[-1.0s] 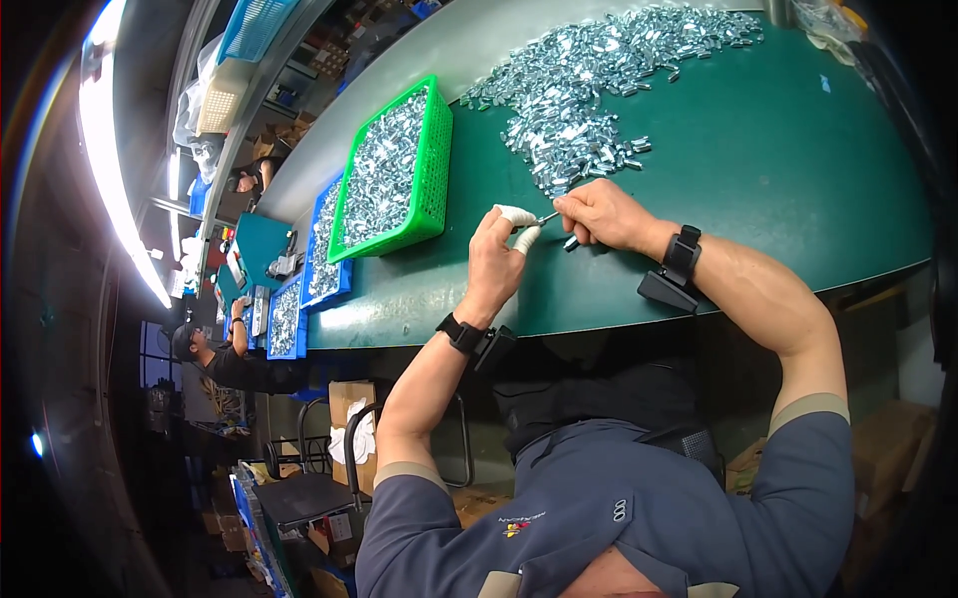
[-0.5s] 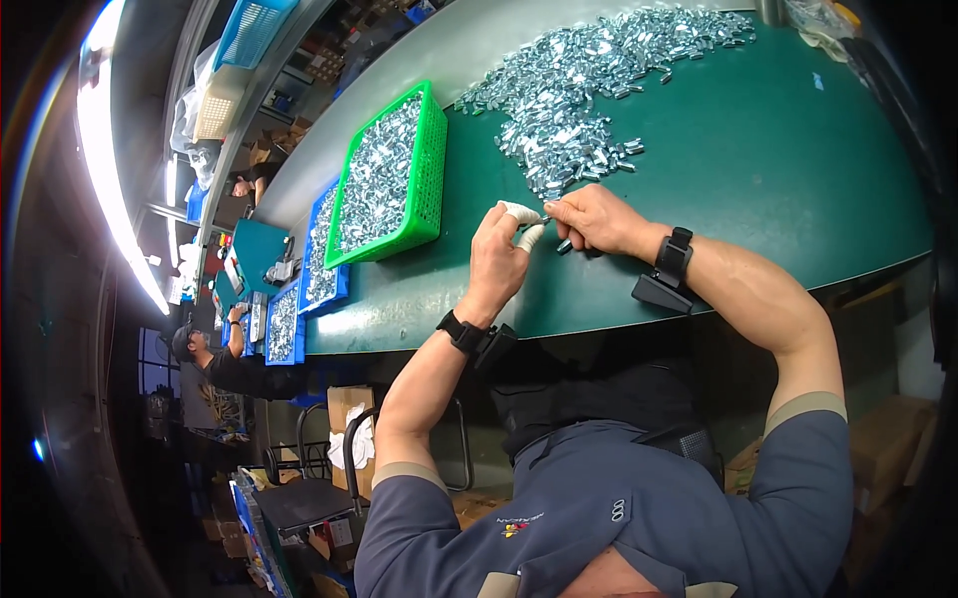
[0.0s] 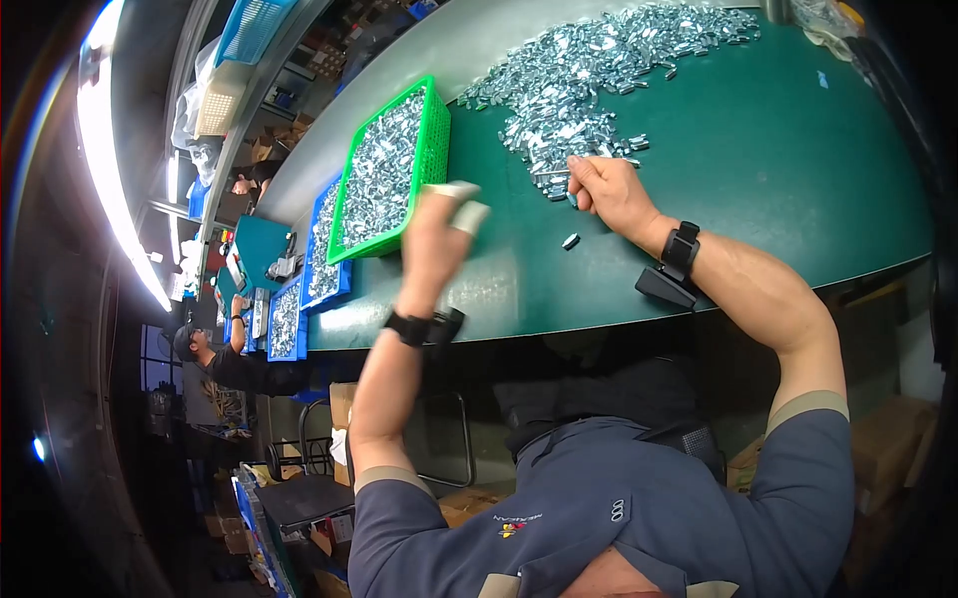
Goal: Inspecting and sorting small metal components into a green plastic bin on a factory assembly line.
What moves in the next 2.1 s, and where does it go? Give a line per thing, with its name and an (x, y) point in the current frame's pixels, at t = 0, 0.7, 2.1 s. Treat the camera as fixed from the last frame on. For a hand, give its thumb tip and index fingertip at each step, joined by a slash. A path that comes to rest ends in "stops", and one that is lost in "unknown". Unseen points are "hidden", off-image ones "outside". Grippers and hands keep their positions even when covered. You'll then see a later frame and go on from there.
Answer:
thin metal rod tool: (563, 172) (541, 204) (550, 174)
small shiny metal component: (570, 241) (519, 210) hidden
left hand: (475, 210)/(465, 190) (511, 205)/(508, 197) (436, 170)/(426, 163)
right hand: (569, 156)/(574, 192) (552, 188)/(565, 218) (568, 165)/(572, 202)

